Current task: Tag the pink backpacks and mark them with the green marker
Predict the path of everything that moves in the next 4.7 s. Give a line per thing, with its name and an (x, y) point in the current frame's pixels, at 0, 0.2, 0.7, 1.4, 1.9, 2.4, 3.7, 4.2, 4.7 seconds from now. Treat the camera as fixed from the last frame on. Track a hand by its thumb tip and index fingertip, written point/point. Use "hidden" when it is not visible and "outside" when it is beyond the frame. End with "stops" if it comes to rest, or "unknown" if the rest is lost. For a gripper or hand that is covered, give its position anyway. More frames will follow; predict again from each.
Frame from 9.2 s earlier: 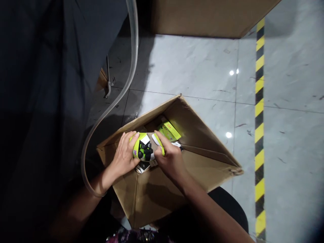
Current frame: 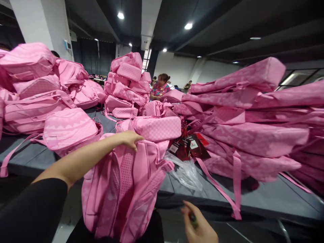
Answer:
pink shark-pattern backpack: (124, 186) (127, 186) (119, 189) (116, 182) (115, 175) (116, 169) (112, 163) (116, 175) (112, 173)
green marker: (193, 219) (142, 185) (154, 184) (162, 182) (164, 169) (161, 178) (224, 216) (213, 210) (198, 202)
left hand: (136, 150)/(143, 140) (141, 150)/(145, 139) (146, 163)/(145, 158) (145, 161)/(144, 154) (144, 166)/(141, 166) (152, 178)/(147, 179) (149, 170)/(156, 167) (147, 175)/(149, 168) (148, 173)/(146, 171)
right hand: (178, 209)/(174, 200) (144, 187)/(135, 180) (148, 179)/(153, 179) (156, 176)/(158, 177) (167, 167)/(160, 166) (153, 173)/(152, 177) (215, 200)/(208, 202) unknown

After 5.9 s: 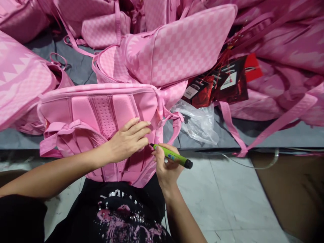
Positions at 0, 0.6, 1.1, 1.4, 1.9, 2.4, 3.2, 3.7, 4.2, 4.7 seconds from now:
pink shark-pattern backpack: (104, 132) (106, 124) (110, 124) (120, 147) (127, 185) (130, 174) (135, 166) (134, 159) (134, 158) (133, 155)
green marker: (171, 155) (172, 154) (172, 150) (174, 152) (209, 239) (148, 166) (154, 160) (153, 152) (153, 146) (157, 142)
left hand: (146, 142)/(143, 142) (148, 142)/(143, 140) (152, 143)/(146, 137) (149, 143)/(147, 136) (154, 174)/(144, 165) (131, 139)/(142, 107) (136, 135)/(153, 108) (137, 130)/(151, 107) (137, 130)/(145, 102) (141, 129)/(162, 110)
right hand: (156, 148)/(158, 145) (156, 147)/(159, 143) (160, 143)/(159, 140) (161, 148)/(160, 145) (167, 187)/(181, 198) (139, 154)/(136, 149) (145, 156)/(143, 145) (145, 148)/(138, 141) (142, 146)/(139, 138) (148, 143)/(142, 139)

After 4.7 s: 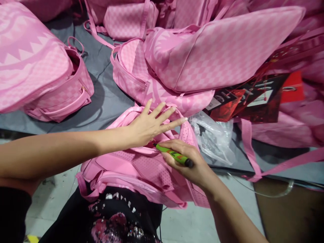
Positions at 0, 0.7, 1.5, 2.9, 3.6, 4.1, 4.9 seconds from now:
pink shark-pattern backpack: (142, 162) (142, 157) (142, 156) (140, 160) (139, 160) (142, 160) (156, 164)
green marker: (174, 155) (168, 151) (166, 152) (157, 151) (158, 152) (157, 151) (151, 151)
left hand: (154, 134)/(184, 119) (154, 131)/(173, 109) (151, 130)/(172, 113) (150, 128)/(169, 112) (150, 127)/(170, 112) (149, 129)/(168, 112) (128, 127)/(156, 112)
right hand: (163, 154)/(157, 148) (160, 150)/(156, 147) (154, 147)/(151, 143) (149, 145)/(148, 140) (151, 145)/(148, 140) (150, 144)/(148, 140) (142, 145)/(142, 140)

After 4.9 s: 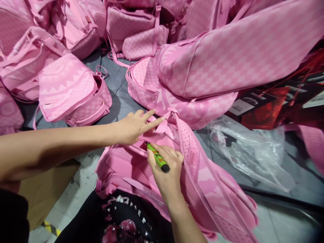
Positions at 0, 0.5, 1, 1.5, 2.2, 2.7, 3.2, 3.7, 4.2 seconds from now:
pink shark-pattern backpack: (165, 172) (165, 171) (156, 168) (152, 168) (153, 165) (143, 166) (158, 165) (156, 168) (132, 184)
green marker: (157, 157) (154, 155) (149, 152) (147, 152) (146, 151) (165, 165) (216, 156) (249, 150) (188, 189)
black card tag: hidden hidden hidden hidden hidden hidden hidden (234, 145) (160, 169)
left hand: (137, 134)/(164, 119) (133, 132)/(153, 109) (133, 133)/(154, 111) (132, 133)/(154, 111) (133, 133)/(154, 111) (134, 131)/(151, 112) (131, 132)/(150, 113) (131, 132)/(151, 112) (160, 154)/(157, 150)
right hand: (149, 151)/(149, 146) (145, 149)/(146, 144) (142, 147)/(142, 141) (142, 147)/(140, 140) (142, 148)/(140, 140) (165, 160)/(159, 149) unknown

